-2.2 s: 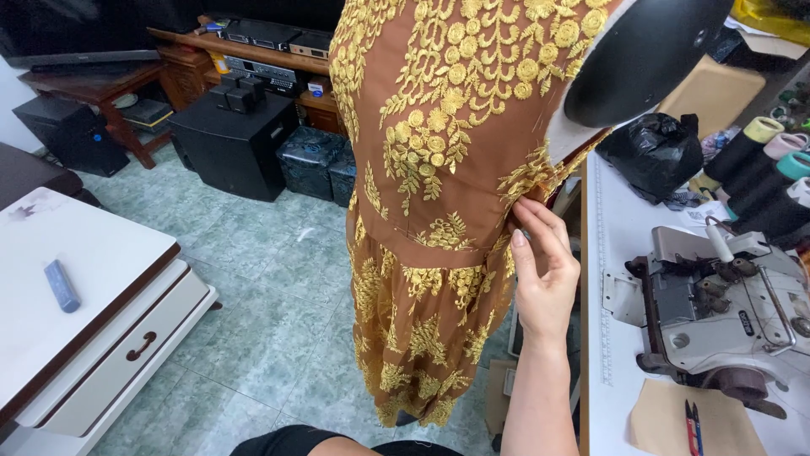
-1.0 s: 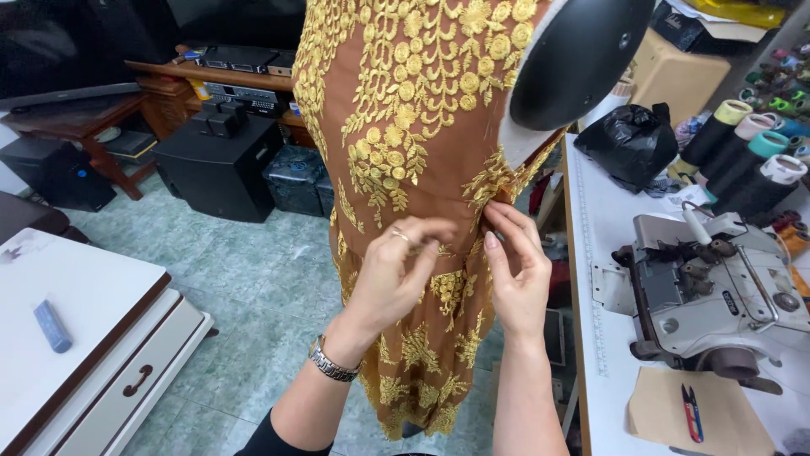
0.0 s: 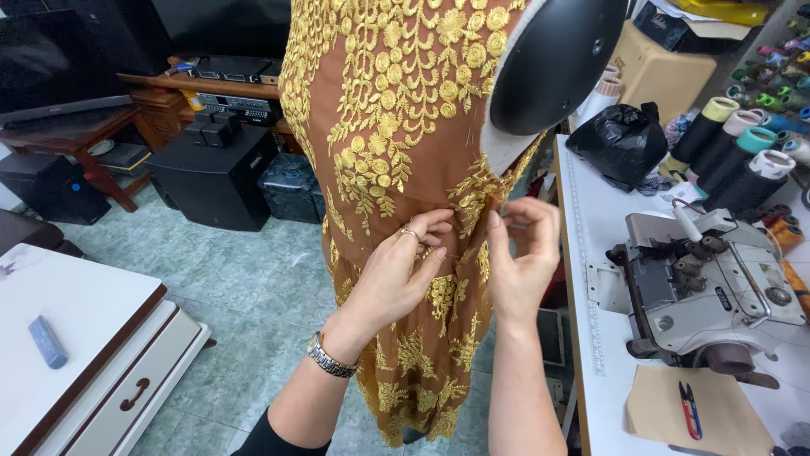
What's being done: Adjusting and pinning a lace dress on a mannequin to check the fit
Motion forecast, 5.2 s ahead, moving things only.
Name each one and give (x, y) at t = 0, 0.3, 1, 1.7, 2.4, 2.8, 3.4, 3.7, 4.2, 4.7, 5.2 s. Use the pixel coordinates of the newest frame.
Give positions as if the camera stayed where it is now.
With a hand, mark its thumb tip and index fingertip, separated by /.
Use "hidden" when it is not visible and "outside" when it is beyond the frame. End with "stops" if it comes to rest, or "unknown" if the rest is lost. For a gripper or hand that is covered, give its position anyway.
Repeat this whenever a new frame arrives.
left hand: (440, 253)/(449, 212) (439, 253)/(450, 212) (448, 254)/(462, 219) (422, 268)/(435, 243) (420, 281)/(433, 264) (439, 246)/(463, 225) (398, 217)/(421, 201) (382, 208)/(399, 193) (360, 205)/(371, 195) (401, 193)/(417, 183) (404, 180)/(415, 189)
right hand: (498, 214)/(507, 200) (498, 202)/(509, 169) (506, 197)/(508, 184) (505, 182)/(514, 172) (499, 193)/(495, 187) (497, 199)/(496, 187) (463, 212)/(497, 185) (471, 210)/(497, 188) (484, 218)/(497, 189) (480, 215)/(494, 191) (476, 208)/(492, 192)

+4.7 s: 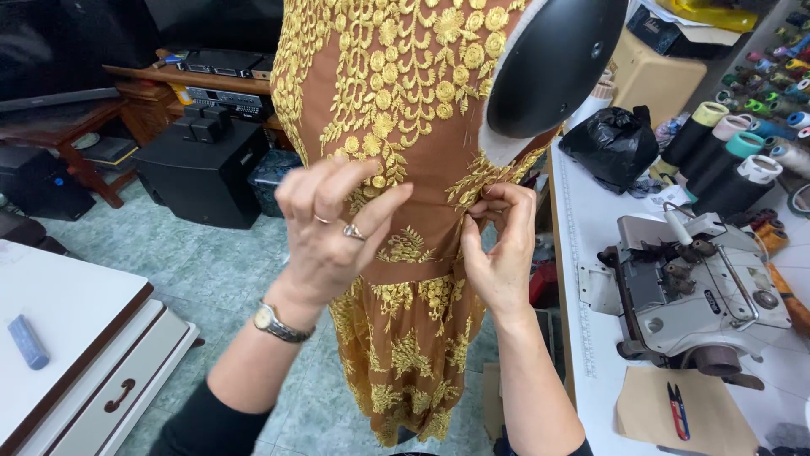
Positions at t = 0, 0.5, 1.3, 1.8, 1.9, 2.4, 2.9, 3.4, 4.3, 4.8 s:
left hand: (393, 195)/(409, 186) (395, 182)/(407, 192) (345, 187)/(343, 187) (360, 176)/(349, 180) (354, 177)/(351, 183) (398, 240)/(435, 213) (398, 238)/(431, 215) (393, 243)/(434, 217) (375, 233)/(399, 203) (363, 225)/(382, 193)
right hand: (473, 218)/(488, 194) (469, 212)/(485, 195) (434, 199)/(488, 192) (434, 199)/(488, 192) (434, 199)/(488, 192) (451, 197)/(490, 188) (493, 208)/(486, 194) (447, 238)/(457, 203) (416, 244)/(432, 204) (416, 243)/(431, 204)

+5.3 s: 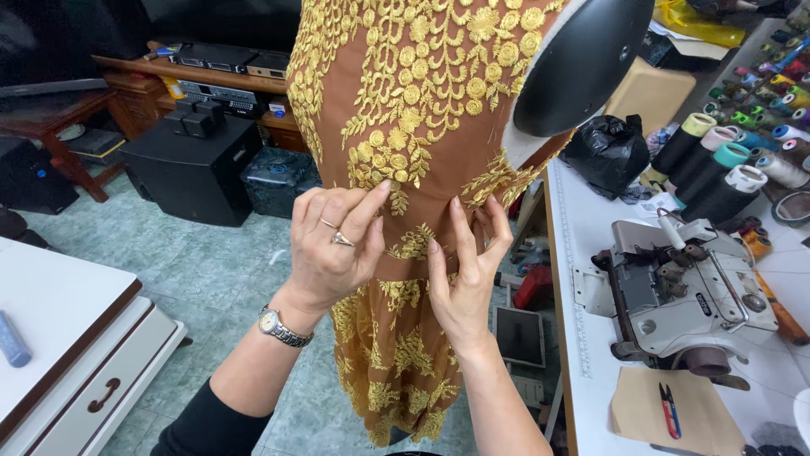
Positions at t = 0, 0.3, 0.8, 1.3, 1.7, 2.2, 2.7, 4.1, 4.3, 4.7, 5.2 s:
left hand: (379, 218)/(390, 185) (380, 214)/(404, 186) (377, 222)/(399, 191) (394, 225)/(425, 198) (384, 228)/(413, 199) (392, 235)/(421, 206) (386, 237)/(410, 214) (407, 228)/(444, 201) (407, 227)/(443, 201) (408, 226)/(441, 199) (397, 221)/(426, 203)

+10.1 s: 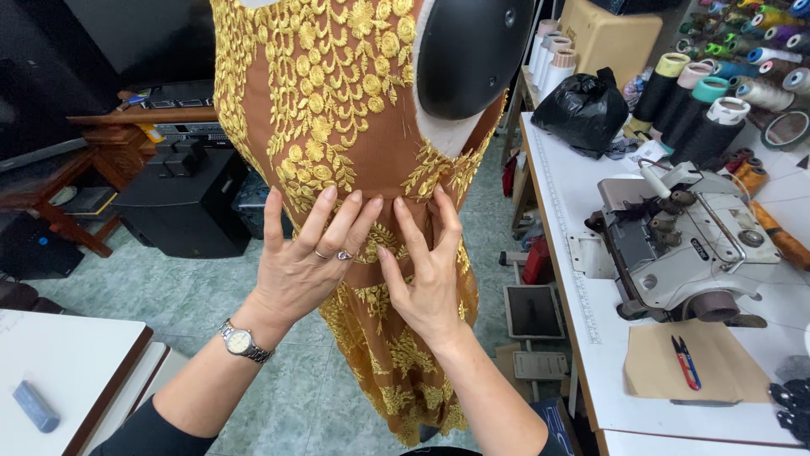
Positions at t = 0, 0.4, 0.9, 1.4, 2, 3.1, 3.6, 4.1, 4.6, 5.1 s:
left hand: (345, 234)/(380, 204) (341, 234)/(385, 204) (339, 234)/(389, 205) (343, 233)/(394, 204) (342, 234)/(378, 203) (337, 237)/(367, 202) (337, 238)/(366, 202) (340, 239)/(367, 203) (329, 262)/(330, 230) (350, 296)/(338, 261)

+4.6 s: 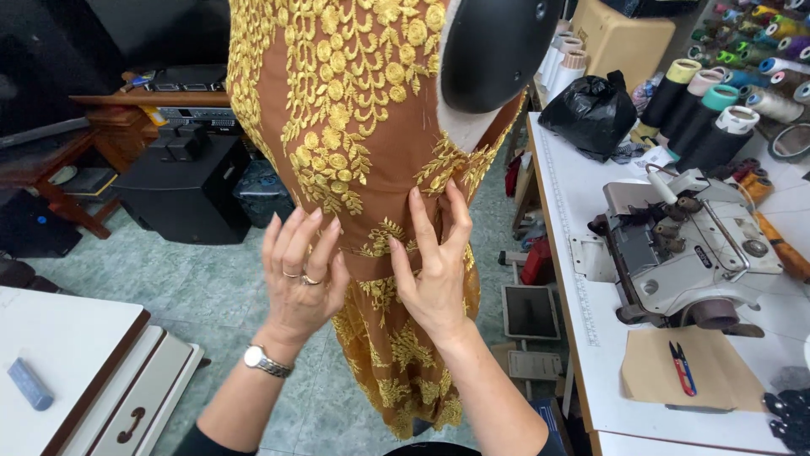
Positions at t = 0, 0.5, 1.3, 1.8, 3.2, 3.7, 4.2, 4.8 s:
left hand: (336, 253)/(340, 221) (355, 289)/(345, 253) (358, 293)/(349, 255) (363, 291)/(354, 254) unknown

